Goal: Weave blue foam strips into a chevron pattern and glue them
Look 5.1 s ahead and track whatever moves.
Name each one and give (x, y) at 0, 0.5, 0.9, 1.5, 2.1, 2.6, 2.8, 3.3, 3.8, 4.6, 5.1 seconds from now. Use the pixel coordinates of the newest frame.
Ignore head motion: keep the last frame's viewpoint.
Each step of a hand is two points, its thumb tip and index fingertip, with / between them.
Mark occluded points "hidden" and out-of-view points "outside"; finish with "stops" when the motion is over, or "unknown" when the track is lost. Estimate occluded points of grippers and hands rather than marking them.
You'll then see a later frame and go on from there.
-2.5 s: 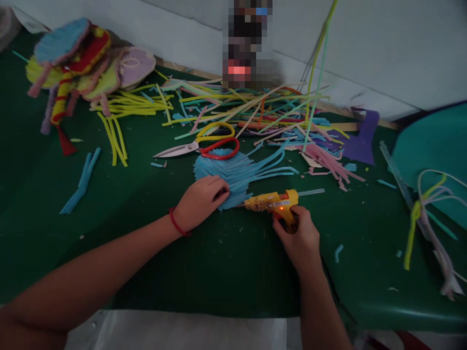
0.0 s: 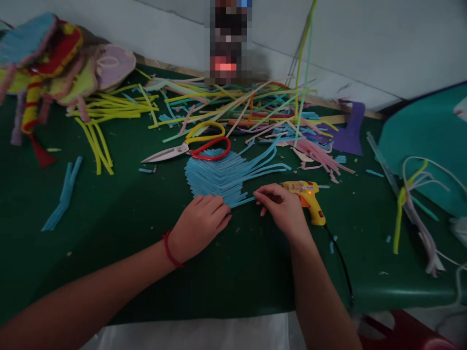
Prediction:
yellow hot glue gun: (307, 194) (307, 194) (307, 194) (311, 183) (316, 189) stops
left hand: (228, 213)/(224, 216) (227, 211)/(227, 211) (227, 208)/(227, 211) (227, 209)/(227, 210) (229, 209)/(227, 208) (229, 207)/(227, 207) (228, 207)/(227, 207) (229, 208)/(229, 207) (229, 208)/(228, 207) (227, 208)/(228, 207) (184, 169)/(184, 171)
right hand: (253, 193)/(255, 195) (254, 191)/(252, 193) (267, 186)/(267, 179) (309, 182)/(322, 185) (240, 204)/(238, 206) (242, 203)/(239, 205) (243, 202)/(241, 204) (245, 201)/(239, 198) (243, 200)/(240, 199) (241, 200)/(238, 200) (264, 188)/(262, 189)

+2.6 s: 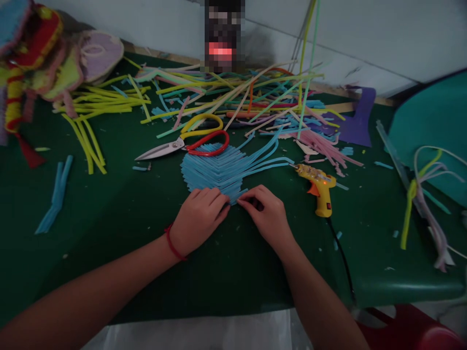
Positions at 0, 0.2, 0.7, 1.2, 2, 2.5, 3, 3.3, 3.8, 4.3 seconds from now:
left hand: (227, 205)/(226, 205) (227, 205)/(226, 205) (228, 206)/(228, 205) (227, 206)/(227, 205) (226, 206)/(227, 205) (179, 167)/(180, 168) (194, 192)/(197, 193) (193, 194)/(196, 193) (181, 171)/(179, 173) (177, 155)/(177, 142)
right hand: (241, 200)/(239, 203) (243, 199)/(240, 201) (245, 199)/(239, 196) (243, 197)/(239, 196) (241, 197)/(237, 198) (265, 185)/(262, 185) (221, 205)/(219, 201) (211, 210)/(209, 206) (269, 184)/(264, 185) (260, 185)/(255, 189)

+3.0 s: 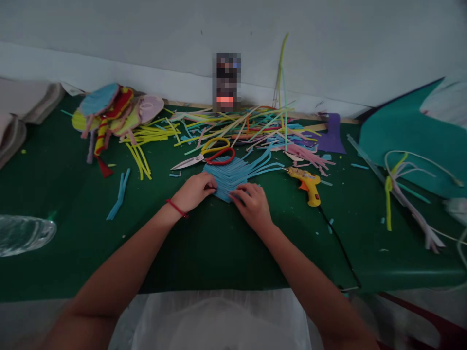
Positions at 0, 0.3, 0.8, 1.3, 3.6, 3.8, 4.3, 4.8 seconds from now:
scissors with red and yellow handles: (205, 157) (205, 157) (205, 157) (204, 157) (188, 145) stops
left hand: (213, 189)/(216, 189) (212, 192)/(215, 190) (204, 174)/(202, 176) (200, 165)/(199, 156) (235, 200)/(255, 192) (206, 171)/(206, 164) (219, 168)/(209, 157) (220, 171)/(217, 162)
right hand: (234, 195)/(232, 194) (227, 200)/(225, 199) (267, 178)/(264, 181) (260, 179)/(258, 185) unknown

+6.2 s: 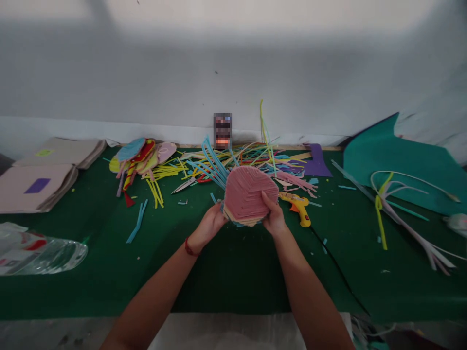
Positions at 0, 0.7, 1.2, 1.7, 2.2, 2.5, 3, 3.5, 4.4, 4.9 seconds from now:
scissors with red and yellow handles: (195, 179) (195, 179) (195, 179) (195, 179) (195, 179) (195, 179) (195, 179) (192, 180) (233, 153) (284, 150)
yellow hot glue gun: (298, 204) (298, 204) (298, 204) (298, 204) (296, 202) (293, 195) (300, 200) stops
blue chevron woven piece with pink back: (249, 195) (235, 198) (195, 179) (242, 219) (238, 217) (235, 222) (214, 215) (210, 213) (222, 212) (216, 209)
left hand: (223, 200)/(234, 197) (226, 205)/(229, 194) (191, 186)/(192, 177) (234, 212)/(238, 206) (233, 212)/(237, 205) (235, 214)/(238, 208) (222, 207)/(221, 201) (220, 209)/(222, 201) (227, 209)/(228, 203) (214, 201)/(214, 194)
right hand: (261, 192)/(258, 188) (252, 195)/(251, 190) (264, 188)/(257, 189) (272, 189)/(265, 189) (301, 214)/(310, 200) (293, 199)/(298, 189) (216, 167)/(212, 167) (202, 174)/(200, 172) (228, 157)/(234, 148) (274, 147)/(274, 152)

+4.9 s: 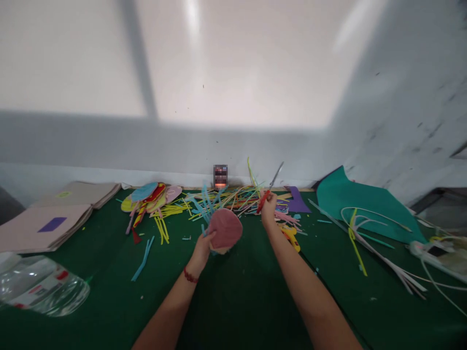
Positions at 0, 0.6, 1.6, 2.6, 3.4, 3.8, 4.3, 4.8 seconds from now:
scissors with red and yellow handles: (269, 192) (220, 203) (246, 226) (244, 229) (247, 231) stops
blue chevron woven piece with pink back: (225, 230) (196, 217) (225, 193) (228, 198) (232, 203) stops
left hand: (219, 232)/(218, 226) (190, 221)/(189, 215) (224, 198)/(220, 191) (230, 207)/(227, 201) (238, 212)/(231, 203) stops
right hand: (261, 190)/(262, 193) (220, 208)/(224, 207) (244, 226)/(240, 232) (244, 229)/(236, 236) (246, 230)/(238, 239) (245, 229)/(239, 241) (244, 228)/(242, 239) (247, 227)/(241, 235)

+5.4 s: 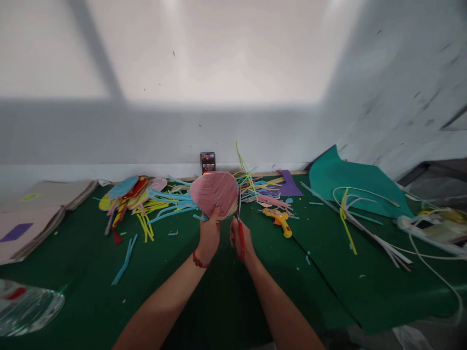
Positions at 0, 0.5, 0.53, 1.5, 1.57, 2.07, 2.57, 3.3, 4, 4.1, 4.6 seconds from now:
blue chevron woven piece with pink back: (215, 194) (214, 194) (215, 194) (218, 194) (218, 194) (220, 196) (219, 195) (224, 197) (221, 194) (221, 194) (225, 196)

